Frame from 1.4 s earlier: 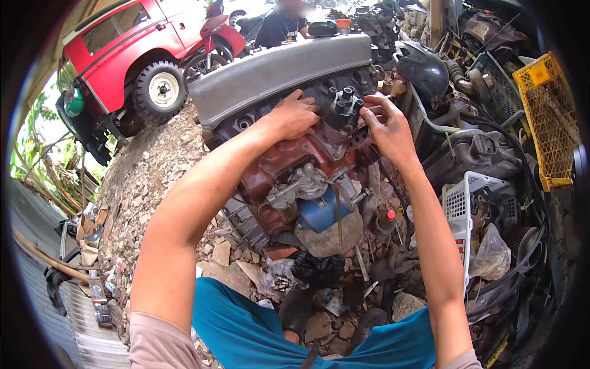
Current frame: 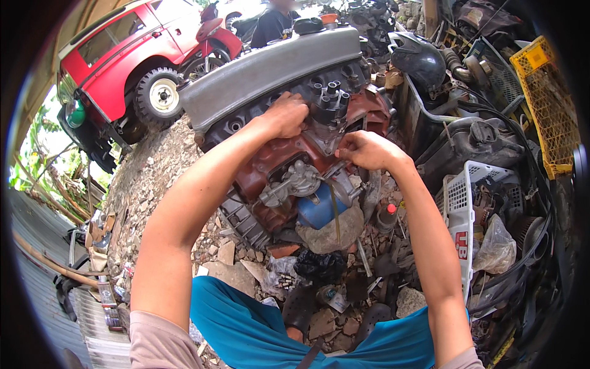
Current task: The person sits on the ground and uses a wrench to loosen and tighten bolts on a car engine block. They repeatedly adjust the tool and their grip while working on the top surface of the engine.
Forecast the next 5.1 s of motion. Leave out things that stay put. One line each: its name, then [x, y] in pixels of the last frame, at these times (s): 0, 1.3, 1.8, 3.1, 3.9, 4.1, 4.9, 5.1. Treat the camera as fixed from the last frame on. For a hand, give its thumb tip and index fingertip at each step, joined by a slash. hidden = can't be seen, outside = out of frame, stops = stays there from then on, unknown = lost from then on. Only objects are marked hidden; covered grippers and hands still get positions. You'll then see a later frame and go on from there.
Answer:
metal T-handle socket wrench: hidden hidden hidden hidden [409, 230] [422, 226] [451, 195] [451, 208]
left hand: [303, 126]/[302, 115] [306, 131]/[301, 122] [300, 127]/[303, 115] [300, 125]/[301, 120] [305, 126]/[305, 122] [304, 127]/[307, 121] [380, 199]/[379, 186] [409, 248]/[409, 223]
right hand: [339, 156]/[344, 155] [339, 158]/[344, 156] [347, 156]/[351, 153] [408, 237]/[415, 235] [406, 237]/[411, 237] [419, 230]/[422, 231] [444, 183]/[440, 193] [449, 192]/[446, 200]

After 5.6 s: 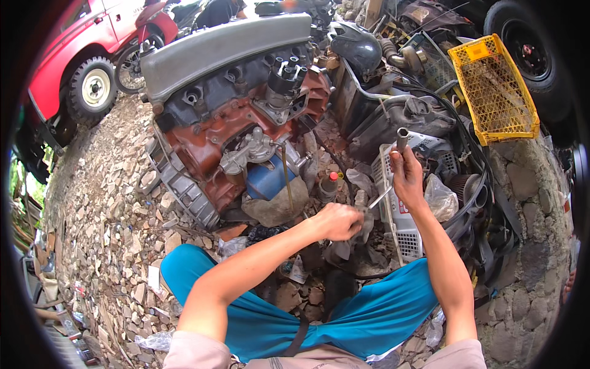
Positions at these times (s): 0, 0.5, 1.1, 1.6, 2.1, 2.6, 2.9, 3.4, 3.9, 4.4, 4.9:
metal T-handle socket wrench: [397, 168] [339, 167] [333, 136] [319, 46] [280, 45] [278, 43] [275, 43] [275, 41] [284, 25] [281, 24] [276, 24]
dark dirty rag: [350, 238] [339, 250] stops
left hand: [358, 231]/[356, 223] [340, 153]/[333, 162] [294, 108]/[304, 121] [232, 68]/[238, 80] [231, 80]/[229, 77] [231, 83]/[229, 80] [233, 83]/[230, 81] [238, 87]/[232, 81] [288, 39]/[278, 41] [283, 39]/[278, 45] [276, 41]/[276, 47]
right hand: [394, 153]/[392, 155] [341, 176]/[339, 168] [362, 149]/[411, 117] [378, 28]/[373, 34] [282, 13]/[300, 15] [282, 10]/[299, 13] [274, 10]/[286, 13] outside/[285, 9] outside/[299, 3] [312, 3]/outside outside

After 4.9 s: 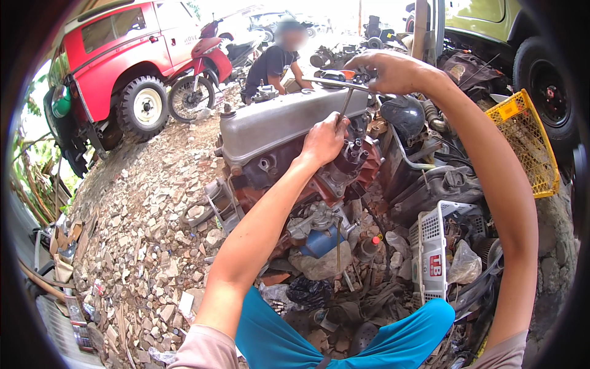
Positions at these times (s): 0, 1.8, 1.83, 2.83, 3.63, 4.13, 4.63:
right hand: [369, 84]/[349, 66] [356, 88]/[362, 85] [359, 86]/[363, 83] [362, 95]/[367, 89] [361, 103]/[358, 80] [348, 86]/[362, 95] [361, 105]/[352, 90]

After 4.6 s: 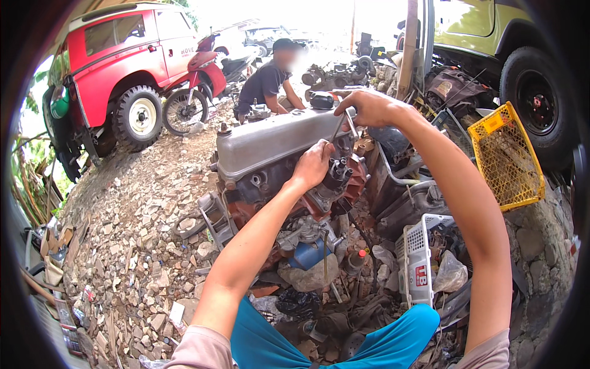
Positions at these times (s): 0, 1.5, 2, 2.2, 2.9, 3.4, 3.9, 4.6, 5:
metal T-handle socket wrench: [338, 127] [339, 130] [357, 106] [365, 116] [360, 165] [355, 170] [355, 164] stops
left hand: [330, 145]/[329, 150] [327, 153]/[329, 150] [340, 137]/[336, 131] [345, 156]/[340, 146] [339, 199]/[334, 191] [336, 199]/[332, 189] stops
right hand: [348, 127]/[339, 112] [337, 111]/[355, 122] [364, 68]/[372, 74] [385, 68]/[389, 72] [367, 141]/[374, 142] [363, 146]/[370, 147] [384, 144]/[365, 126] [363, 135]/[364, 128] [378, 151]/[358, 133]

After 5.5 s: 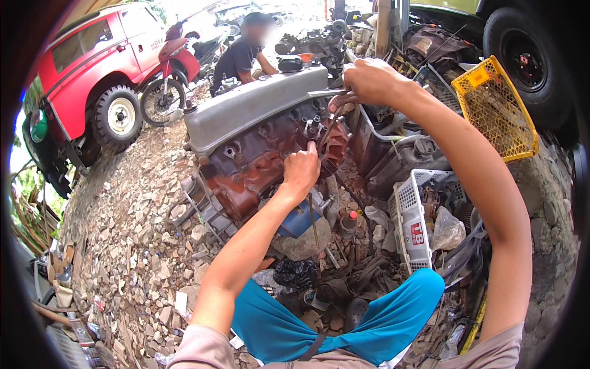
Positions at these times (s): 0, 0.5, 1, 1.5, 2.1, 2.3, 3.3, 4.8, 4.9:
metal T-handle socket wrench: [331, 125] [333, 120] [331, 102] [356, 108] [337, 106] stops
left hand: [316, 158]/[310, 152] [317, 157]/[310, 150] [324, 141]/[315, 137] [334, 123]/[326, 109] [324, 132]/[319, 122] [325, 122]/[313, 122] [331, 125]/[323, 122] [335, 120]/[327, 118] [334, 120]/[327, 118]
right hand: [337, 108]/[357, 89] [328, 89]/[347, 90] [327, 64]/[342, 68] [358, 71]/[368, 78] [329, 77]/[336, 84] [320, 79]/[330, 90] [347, 86]/[335, 72] [334, 86]/[351, 80] [330, 85]/[350, 83]

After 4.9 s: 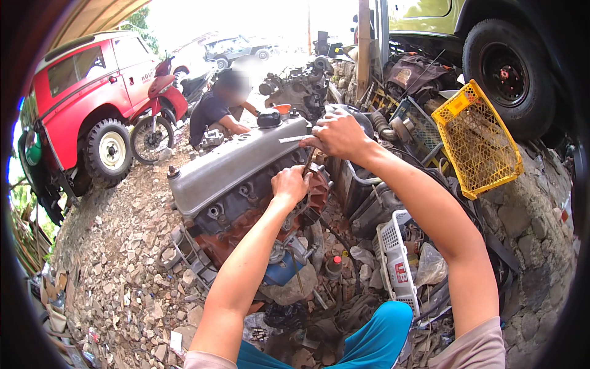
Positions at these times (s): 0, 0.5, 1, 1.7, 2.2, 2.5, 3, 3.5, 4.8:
metal T-handle socket wrench: [308, 161] [309, 161] [308, 164] [310, 162] [336, 141] [368, 202] [370, 256] [374, 274] [335, 316]
dark dirty rag: [346, 321] [346, 321] [346, 321] [346, 321] [346, 321] [346, 321] [346, 321] [355, 313] [331, 322]
left hand: [311, 174]/[304, 171] [310, 174]/[304, 171] [314, 169]/[304, 173] [318, 170]/[307, 171] [328, 179]/[308, 173] [324, 179]/[305, 165] [341, 284]/[338, 280] [330, 318]/[323, 314] [330, 332]/[327, 326]
right hand: [303, 144]/[324, 138] [296, 134]/[325, 141] [297, 127]/[324, 141] [305, 129]/[321, 134] [337, 96]/[354, 97] [368, 184]/[376, 192] [369, 255]/[376, 258] [375, 258]/[380, 262] [333, 318]/[340, 313]

